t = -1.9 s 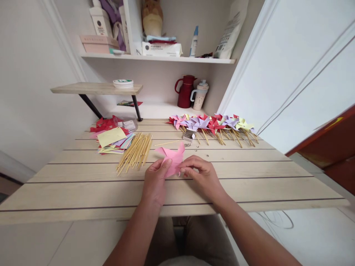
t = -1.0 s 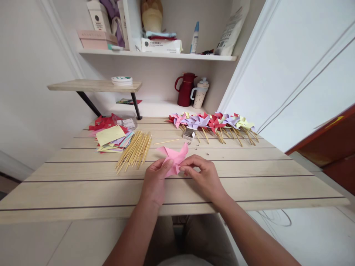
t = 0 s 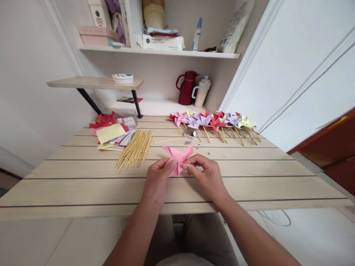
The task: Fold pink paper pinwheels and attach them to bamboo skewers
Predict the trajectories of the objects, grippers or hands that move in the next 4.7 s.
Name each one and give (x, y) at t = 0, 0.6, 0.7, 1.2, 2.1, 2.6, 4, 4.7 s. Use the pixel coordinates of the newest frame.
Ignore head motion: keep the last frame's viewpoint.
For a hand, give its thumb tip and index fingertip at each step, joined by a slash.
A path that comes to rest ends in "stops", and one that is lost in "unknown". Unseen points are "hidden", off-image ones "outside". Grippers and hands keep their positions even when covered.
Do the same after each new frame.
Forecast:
right hand: (182, 165)/(185, 168) (184, 165)/(188, 169) (183, 165)/(188, 169) (183, 166)/(187, 170) (181, 172)/(182, 176) (180, 173)/(179, 176) (178, 182)/(175, 182) (187, 164)/(186, 160)

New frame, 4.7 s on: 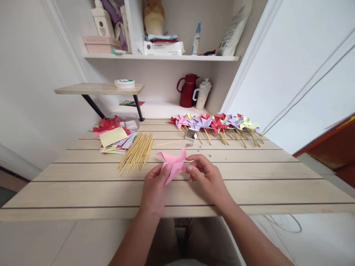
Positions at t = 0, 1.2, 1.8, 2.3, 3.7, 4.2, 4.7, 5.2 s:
pink paper pinwheel without a stick: (174, 164) (174, 137) (177, 143) (176, 142) (181, 143) stops
left hand: (172, 165)/(176, 166) (172, 136)/(171, 135) (179, 139)/(180, 141) (177, 138)/(177, 140) (182, 143)/(182, 149) stops
right hand: (187, 167)/(187, 163) (192, 135)/(191, 136) (184, 144)/(187, 144) (185, 145)/(184, 144) (186, 144)/(188, 149) (185, 145)/(188, 149) (184, 146)/(188, 150) (185, 148)/(187, 153)

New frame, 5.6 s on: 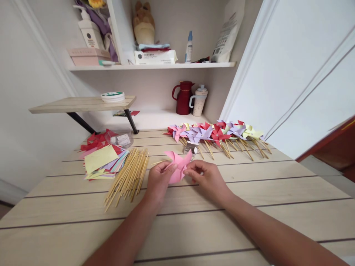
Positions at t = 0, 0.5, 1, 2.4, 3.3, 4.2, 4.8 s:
pink paper pinwheel without a stick: (179, 166) (178, 165) (178, 165) (160, 158) (170, 161) (179, 165) (182, 166)
left hand: (179, 164)/(178, 167) (177, 164)/(177, 167) (177, 163)/(177, 167) (160, 157)/(159, 164) (169, 157)/(170, 159) (177, 163)/(178, 168) (183, 167)/(182, 171)
right hand: (185, 171)/(188, 176) (184, 170)/(188, 175) (184, 170)/(187, 174) (188, 165)/(190, 170) (188, 166)/(186, 161) (186, 167)/(188, 171) (186, 168)/(189, 172)

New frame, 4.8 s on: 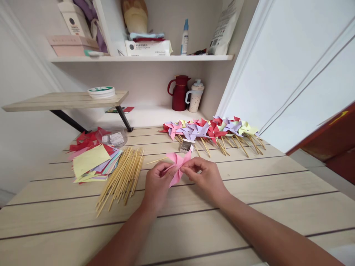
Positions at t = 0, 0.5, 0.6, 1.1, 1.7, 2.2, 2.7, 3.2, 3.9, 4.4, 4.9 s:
left hand: (178, 167)/(178, 171) (179, 167)/(180, 170) (180, 167)/(180, 169) (175, 166)/(176, 168) (172, 162)/(172, 167) (175, 165)/(175, 168) (176, 164)/(179, 171) (175, 164)/(180, 164) (179, 166)/(177, 172) (184, 171)/(182, 171) (182, 168)/(180, 176)
right hand: (182, 168)/(185, 172) (184, 168)/(187, 174) (184, 168)/(188, 175) (188, 160)/(187, 156) (181, 169)/(181, 173) (181, 169)/(184, 175) (183, 168)/(190, 174) (184, 167)/(192, 173) (182, 170)/(191, 175) stops

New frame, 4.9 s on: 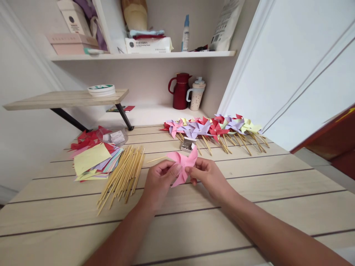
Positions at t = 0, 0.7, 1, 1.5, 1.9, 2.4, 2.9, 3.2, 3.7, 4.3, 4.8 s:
pink paper pinwheel without a stick: (183, 165) (178, 163) (177, 163) (184, 170) (169, 164) (172, 164) (172, 163) (173, 163) (174, 164) (170, 163) (172, 166)
left hand: (183, 166)/(181, 174) (174, 161)/(175, 164) (174, 161)/(175, 164) (179, 166)/(181, 171) (170, 159)/(170, 161) (172, 160)/(174, 163) (171, 159)/(173, 162) (171, 161)/(173, 167) (170, 161)/(173, 165) (167, 156)/(172, 159) (171, 160)/(174, 163)
right hand: (184, 169)/(192, 174) (193, 156)/(189, 154) (187, 162)/(190, 161) (190, 160)/(190, 163) (185, 175)/(184, 159) (183, 180)/(183, 181) (188, 175)/(178, 169) (185, 177)/(176, 169) (182, 179)/(178, 162) (183, 173)/(182, 163) (181, 173)/(179, 158)

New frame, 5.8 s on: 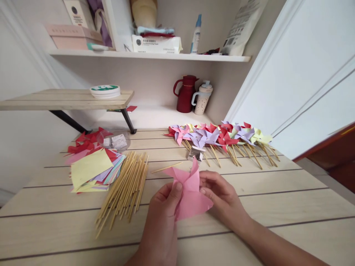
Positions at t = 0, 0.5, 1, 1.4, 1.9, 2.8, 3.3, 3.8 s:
pink paper pinwheel without a stick: (189, 191) (183, 190) (185, 189) (189, 189) (194, 193) stops
left hand: (184, 180)/(190, 183) (185, 182)/(190, 192) (185, 182)/(187, 191) (190, 183)/(194, 193) (192, 185)/(198, 197) (196, 187)/(197, 191) (198, 192)/(198, 199) (197, 191)/(198, 198)
right hand: (200, 190)/(196, 179) (202, 202)/(194, 185) (201, 203)/(195, 206) (200, 201)/(195, 196) (197, 204)/(194, 213) (196, 197)/(203, 203) (198, 201)/(203, 207) (197, 203)/(203, 207)

